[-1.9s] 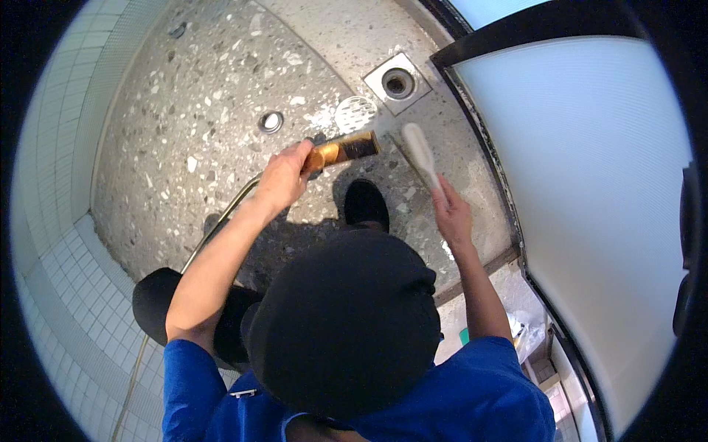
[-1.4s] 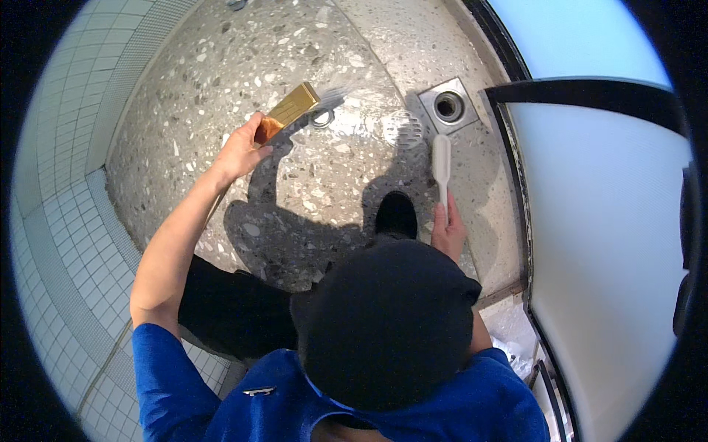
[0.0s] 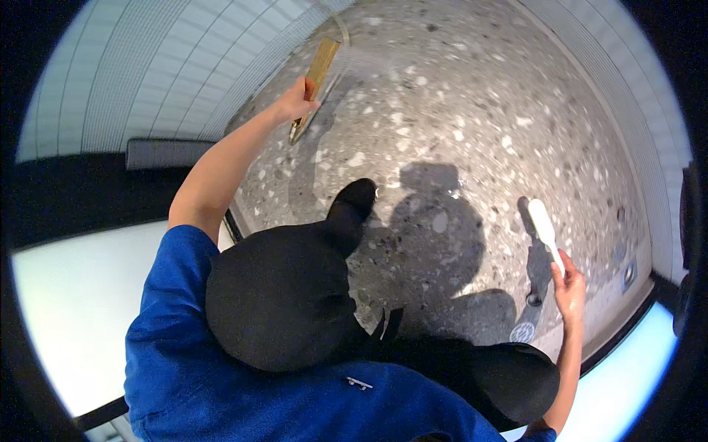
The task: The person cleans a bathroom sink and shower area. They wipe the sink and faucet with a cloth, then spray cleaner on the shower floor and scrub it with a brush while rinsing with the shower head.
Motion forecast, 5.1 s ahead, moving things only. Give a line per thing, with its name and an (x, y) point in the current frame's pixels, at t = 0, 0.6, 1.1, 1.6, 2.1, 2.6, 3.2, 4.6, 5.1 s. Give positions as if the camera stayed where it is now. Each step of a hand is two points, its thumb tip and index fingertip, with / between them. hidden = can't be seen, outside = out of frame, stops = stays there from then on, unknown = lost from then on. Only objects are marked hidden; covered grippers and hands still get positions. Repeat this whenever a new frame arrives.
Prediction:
gold handheld shower head: (317, 73) (284, 99) (271, 150) (264, 178) (247, 193) (325, 283) (388, 309) (316, 274) (256, 196)
white scrub brush: (547, 233) (494, 91) (348, 29) (266, 123) (246, 215) (353, 308) (448, 324) (566, 296) (462, 318)
left hand: (323, 103)/(313, 89) (297, 105)/(290, 111) (287, 152)/(277, 162) (274, 170)/(274, 182) (267, 188)/(262, 197) (335, 292)/(331, 269) (436, 319)/(431, 300) (557, 281)/(558, 281) (476, 303)/(472, 305)
right hand: (554, 266)/(560, 254) (519, 106)/(525, 100) (365, 17)/(370, 15) (277, 103)/(280, 103) (253, 182)/(259, 180) (344, 272)/(346, 260) (385, 298)/(400, 284) (331, 277)/(332, 267) (275, 205)/(280, 196)

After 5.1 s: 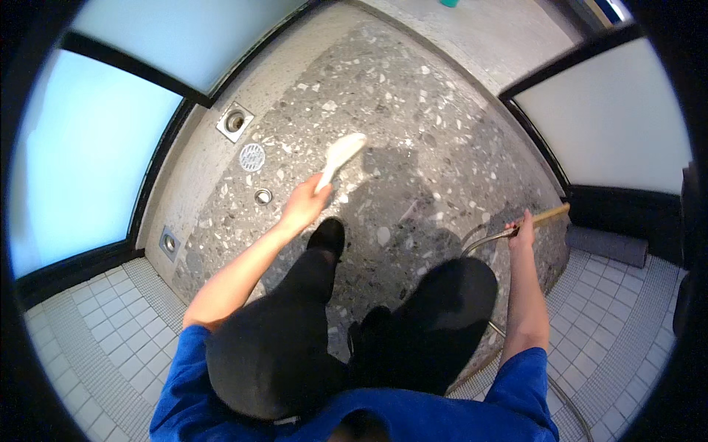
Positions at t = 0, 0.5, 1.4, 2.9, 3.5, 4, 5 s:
gold handheld shower head: (542, 217) (536, 211) (456, 75) (401, 25) (394, 41) (403, 40) (354, 47)
white scrub brush: (334, 162) (405, 142) (347, 22) (269, 73) (301, 70) (314, 49) (209, 168)
left hand: (330, 187)/(329, 177) (392, 154)/(391, 146) (339, 26)/(340, 27) (272, 75)/(265, 73) (298, 81)/(294, 86) (312, 60)/(310, 63) (220, 168)/(221, 173)
right hand: (526, 210)/(521, 217) (523, 201)/(518, 208) (432, 92)/(440, 102) (385, 48)/(393, 52) (388, 70)/(398, 72) (394, 68)/(402, 70) (354, 76)/(359, 74)

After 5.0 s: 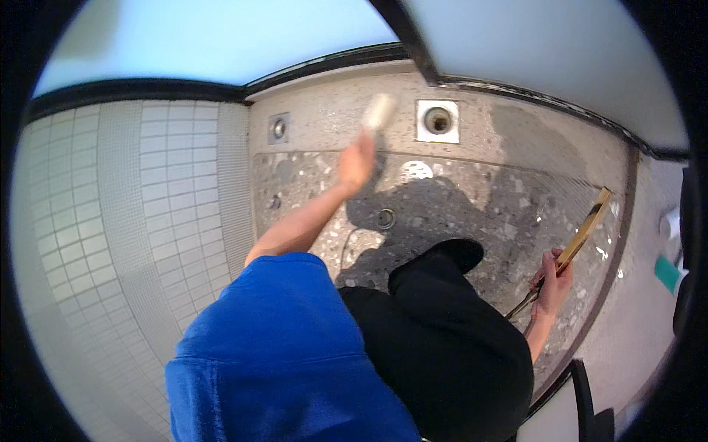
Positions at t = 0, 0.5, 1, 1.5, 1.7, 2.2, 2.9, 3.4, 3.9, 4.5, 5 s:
gold handheld shower head: (582, 233) (577, 235) (593, 266) (632, 278) (631, 273) (599, 339) (521, 294) (472, 211) (350, 166) (443, 195) (453, 183)
white scrub brush: (372, 126) (413, 145) (577, 161) (544, 117) (461, 102) (342, 137) (281, 222) (309, 188) (313, 146) (282, 119) (255, 126)
left hand: (380, 142)/(378, 140) (387, 154)/(385, 142) (561, 170)/(573, 157) (544, 122)/(542, 109) (456, 113)/(453, 97) (327, 154)/(322, 146) (277, 239)/(277, 228) (308, 201)/(312, 192) (304, 149)/(308, 142) (276, 128)/(280, 127) (262, 127)/(264, 126)
right hand: (549, 253)/(553, 251) (544, 252)/(548, 253) (566, 265)/(563, 274) (607, 272)/(604, 276) (601, 278)/(600, 277) (563, 336)/(564, 340) (493, 313)/(499, 317) (452, 252)/(465, 259) (341, 204)/(353, 212) (419, 207)/(427, 213) (429, 193)/(437, 206)

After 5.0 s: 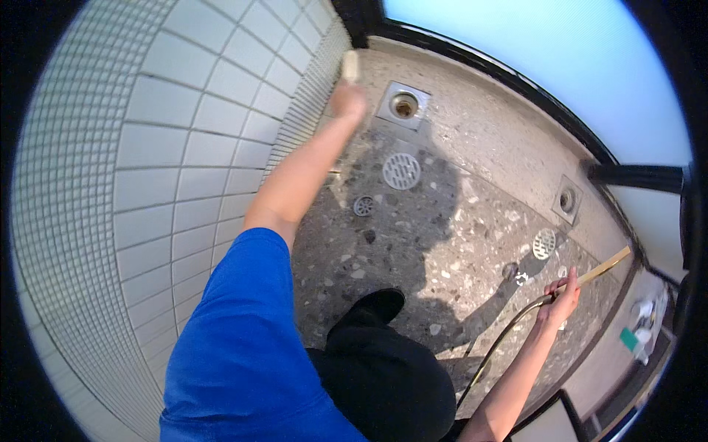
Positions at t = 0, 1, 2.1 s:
gold handheld shower head: (596, 271) (516, 236) (542, 247)
white scrub brush: (350, 78) (439, 203) (389, 138)
left hand: (364, 87)/(360, 86) (429, 212)/(427, 201) (372, 148)/(394, 148)
right hand: (574, 269)/(570, 279) (486, 265)/(499, 278) (494, 273)/(502, 272)

